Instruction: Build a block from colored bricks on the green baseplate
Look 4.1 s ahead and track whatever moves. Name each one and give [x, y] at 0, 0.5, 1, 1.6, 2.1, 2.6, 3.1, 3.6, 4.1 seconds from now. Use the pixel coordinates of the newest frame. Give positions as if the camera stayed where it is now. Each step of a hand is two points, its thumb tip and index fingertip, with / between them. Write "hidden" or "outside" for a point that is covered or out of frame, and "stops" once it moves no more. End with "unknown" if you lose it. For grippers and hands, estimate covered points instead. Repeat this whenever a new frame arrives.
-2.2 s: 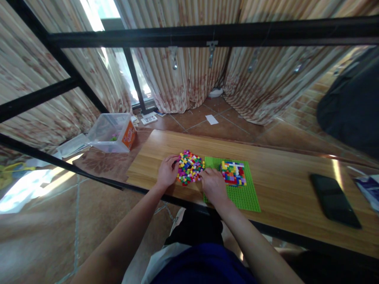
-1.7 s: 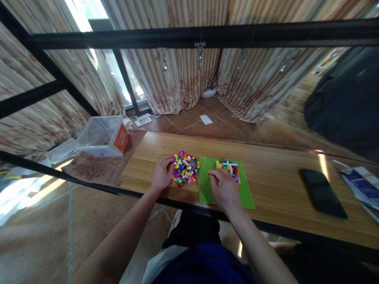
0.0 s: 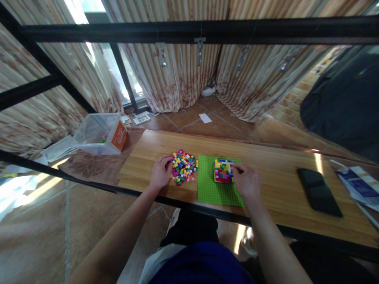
small pale brick: hidden hidden hidden [193, 179] [193, 179] [238, 170] [231, 167] [235, 164] [231, 165]
right hand: [233, 167]/[230, 167] [235, 162]/[235, 162] [231, 163]/[232, 162] [197, 178]/[194, 179] [195, 179]/[192, 181] [240, 171]/[235, 170] [235, 168]/[231, 163] [237, 162]/[235, 161] [232, 162]/[230, 162]

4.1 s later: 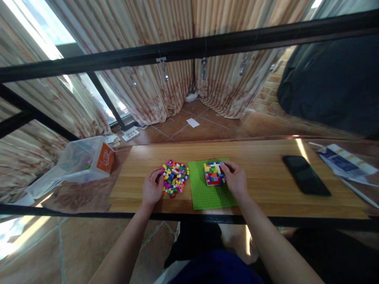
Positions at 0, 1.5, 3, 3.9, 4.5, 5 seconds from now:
small light-colored brick: hidden hidden [182, 184] [229, 170] [226, 169] [227, 167]
right hand: [221, 164]/[219, 164] [176, 195]/[171, 193] [183, 184]/[179, 183] [230, 170]/[227, 169] [227, 169]/[222, 167] [228, 163]/[224, 165]

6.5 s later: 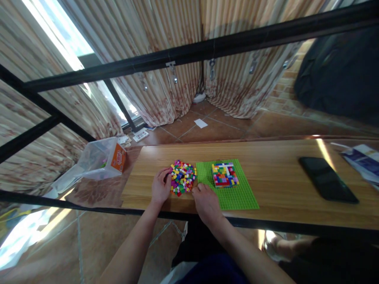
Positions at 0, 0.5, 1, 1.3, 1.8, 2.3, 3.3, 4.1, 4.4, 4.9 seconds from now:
small red brick: [193, 192] [218, 189] [231, 170] [230, 170] [230, 170] [231, 170] [231, 171] hidden hidden hidden
small orange brick: hidden hidden [188, 190] [188, 190] [188, 190] [188, 190] [188, 190] [186, 192] [195, 188] [235, 173]
right hand: [197, 194]/[194, 195] [221, 191]/[215, 190] [233, 170]/[228, 171] [233, 170]/[227, 170] [233, 172]/[228, 171] [234, 171]/[229, 170] [232, 169]/[231, 170] [188, 190]/[186, 193] [197, 188]/[194, 190] [236, 171]/[234, 172]

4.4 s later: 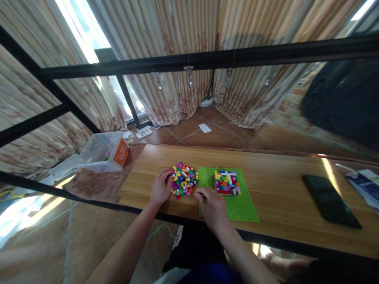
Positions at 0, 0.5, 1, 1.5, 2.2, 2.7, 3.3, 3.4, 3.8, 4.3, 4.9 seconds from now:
small orange brick: [196, 192] [237, 181] [234, 180] [237, 180] [234, 179] hidden hidden hidden hidden hidden hidden
small plastic brick: hidden hidden hidden hidden hidden hidden hidden hidden [193, 184] [230, 188] [239, 178]
right hand: [198, 193]/[194, 194] [239, 180]/[237, 180] [235, 179]/[233, 179] [238, 179]/[236, 178] [234, 177]/[233, 176] [221, 186]/[225, 166] [211, 187]/[209, 174] [201, 186]/[197, 179] [193, 183]/[193, 185] [232, 190]/[226, 187] [240, 178]/[238, 179]

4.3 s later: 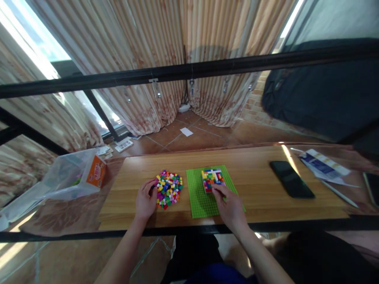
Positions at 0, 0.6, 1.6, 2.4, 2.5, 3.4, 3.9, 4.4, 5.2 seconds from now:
small plastic brick: [213, 188] [220, 177] [222, 177] [223, 177] [224, 177] [224, 175] [221, 173] [222, 173] hidden
right hand: [214, 189]/[210, 187] [221, 176]/[220, 177] [223, 176]/[220, 176] [224, 177]/[221, 176] [224, 177]/[221, 176] [225, 173]/[221, 174] [221, 173]/[218, 172] [223, 172]/[219, 173] [165, 208]/[167, 206]

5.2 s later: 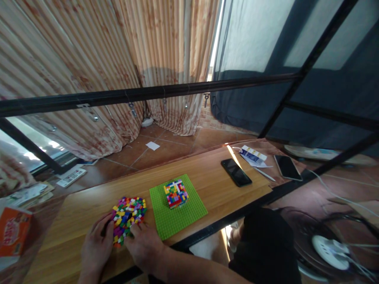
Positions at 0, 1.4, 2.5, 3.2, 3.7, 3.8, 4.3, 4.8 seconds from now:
small pink brick: hidden [147, 225] [154, 219] [182, 193] [181, 193] [181, 193] [181, 192] hidden
right hand: [126, 247]/[129, 244] [148, 224]/[145, 225] [157, 219]/[152, 221] [181, 193]/[181, 191] [180, 193]/[181, 188] [179, 194]/[181, 188] [180, 192]/[181, 188] [146, 224]/[144, 228]

